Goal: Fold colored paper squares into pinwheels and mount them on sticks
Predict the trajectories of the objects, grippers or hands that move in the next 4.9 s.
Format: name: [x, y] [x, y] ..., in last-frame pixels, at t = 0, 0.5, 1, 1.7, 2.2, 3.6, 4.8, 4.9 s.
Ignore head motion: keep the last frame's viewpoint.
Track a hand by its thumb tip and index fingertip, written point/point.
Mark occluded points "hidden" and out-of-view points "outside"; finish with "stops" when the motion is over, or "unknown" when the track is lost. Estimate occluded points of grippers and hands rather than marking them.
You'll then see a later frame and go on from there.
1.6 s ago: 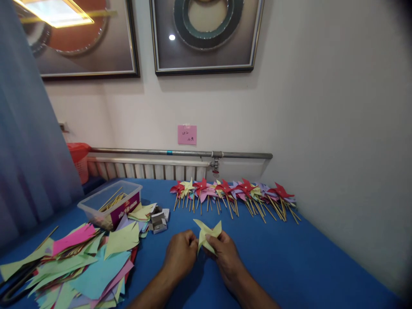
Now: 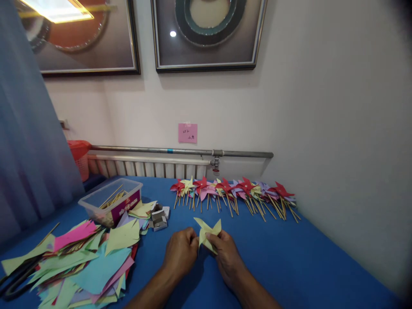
pale yellow paper pinwheel: [208, 232] [208, 232] [208, 232] [208, 232] [209, 231] [210, 232] [188, 209] [188, 209]
right hand: [205, 232]/[205, 227] [205, 231]/[205, 228] [205, 231]/[206, 229] [206, 231]/[208, 227] [206, 230]/[208, 227] [207, 230]/[210, 227] [193, 251]/[194, 259] [194, 252]/[195, 259]

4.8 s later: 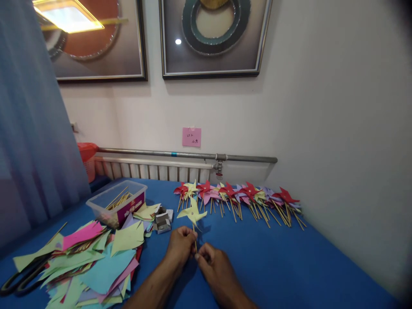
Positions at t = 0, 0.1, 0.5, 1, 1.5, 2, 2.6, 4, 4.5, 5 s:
pale yellow paper pinwheel: [192, 213] [192, 212] [192, 213] [193, 213] [189, 212] [213, 188] [215, 186] [218, 186] stops
thin wooden stick: [195, 241] [195, 241] [195, 240] [197, 240] [195, 238] [214, 208] [216, 202] [221, 207] stops
right hand: [197, 255]/[198, 263] [198, 256]/[198, 263] [201, 257]/[199, 260] [202, 254]/[200, 260] [202, 252]/[199, 257] [218, 214]/[215, 218] [219, 209]/[218, 210] unknown

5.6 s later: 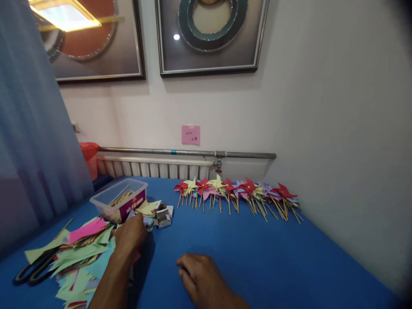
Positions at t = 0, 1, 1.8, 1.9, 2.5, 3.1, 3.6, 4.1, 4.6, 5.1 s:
pale yellow slit paper square: [122, 229] [208, 228] [201, 234] [200, 236] [202, 237] [201, 235] [200, 236] stops
left hand: [138, 226]/[142, 223] [204, 240]/[209, 241] [195, 222]/[191, 223] [195, 222]/[191, 222] [198, 231]/[197, 231] [195, 222]/[195, 222] [194, 220]/[192, 228] [198, 228]/[194, 230] [199, 232]/[195, 233] [201, 232]/[194, 233]
right hand: [182, 271]/[174, 269] [211, 225]/[202, 230] [200, 228]/[199, 228] [199, 230]/[198, 228] [200, 228]/[199, 229] [203, 226]/[200, 226] [201, 228]/[199, 226] [199, 231]/[198, 228] [200, 229]/[196, 230] [200, 228]/[195, 231]

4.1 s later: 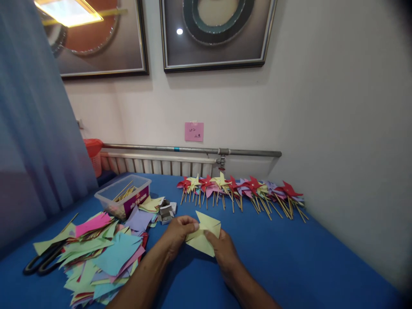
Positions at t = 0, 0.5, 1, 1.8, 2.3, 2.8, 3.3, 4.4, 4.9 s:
pale yellow slit paper square: [203, 233] [202, 234] [202, 235] [201, 234] [201, 235] [201, 235] [200, 236] [196, 223] [198, 223]
left hand: [202, 225]/[197, 226] [203, 228]/[198, 229] [205, 228]/[197, 229] [202, 227]/[196, 230] [202, 230]/[195, 230] [202, 229]/[195, 232] [201, 233]/[197, 233] [197, 220]/[193, 224] [203, 223]/[197, 226]
right hand: [202, 227]/[201, 225] [204, 225]/[200, 226] [204, 225]/[199, 227] [200, 230]/[198, 227] [200, 230]/[197, 227] [201, 231]/[198, 229] [199, 232]/[197, 229] [199, 238]/[195, 237] [203, 227]/[204, 237]

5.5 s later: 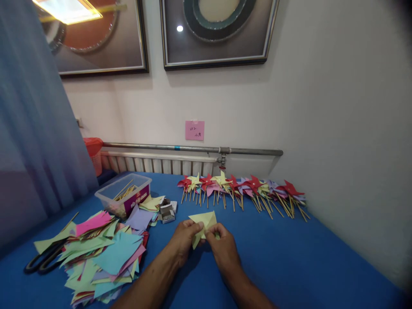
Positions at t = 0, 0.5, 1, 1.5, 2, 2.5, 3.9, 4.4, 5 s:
pale yellow slit paper square: [203, 226] [203, 225] [205, 228] [208, 232] stops
left hand: [207, 221]/[202, 228] [206, 228]/[200, 230] [206, 227]/[199, 230] [207, 230]/[201, 232] [206, 227]/[201, 231] [206, 229]/[200, 233] [207, 230]/[201, 235] [207, 226]/[203, 232] [209, 228]/[203, 233]
right hand: [207, 229]/[209, 235] [207, 232]/[208, 233] [206, 225]/[207, 222] [203, 231]/[203, 221] [207, 230]/[206, 220] [204, 230]/[204, 221] [204, 226]/[208, 228] stops

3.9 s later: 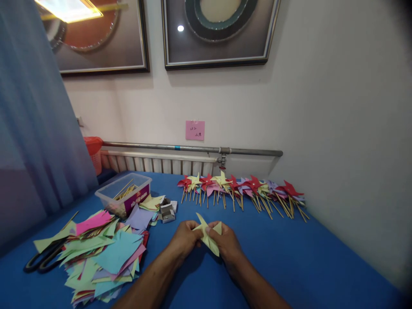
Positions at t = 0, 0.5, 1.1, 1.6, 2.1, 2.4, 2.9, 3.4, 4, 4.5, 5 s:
pale yellow slit paper square: [207, 233] [207, 231] [208, 232] [201, 225] [202, 230] [203, 230] stops
left hand: [207, 230]/[201, 234] [207, 226]/[203, 232] [209, 227]/[203, 233] [197, 221]/[194, 226] [202, 225]/[197, 229] [207, 227]/[199, 231] [203, 217]/[202, 229] [205, 222]/[201, 229] [204, 222]/[200, 231] [206, 221]/[202, 231] [205, 227]/[199, 232]
right hand: [204, 226]/[208, 228] [206, 226]/[209, 226] [207, 226]/[210, 226] [213, 226]/[208, 208] [206, 228]/[205, 232] [205, 229]/[206, 228] [208, 228]/[208, 217] [206, 229]/[207, 217] [206, 229]/[207, 218] [207, 229]/[208, 218] [205, 227]/[209, 212]

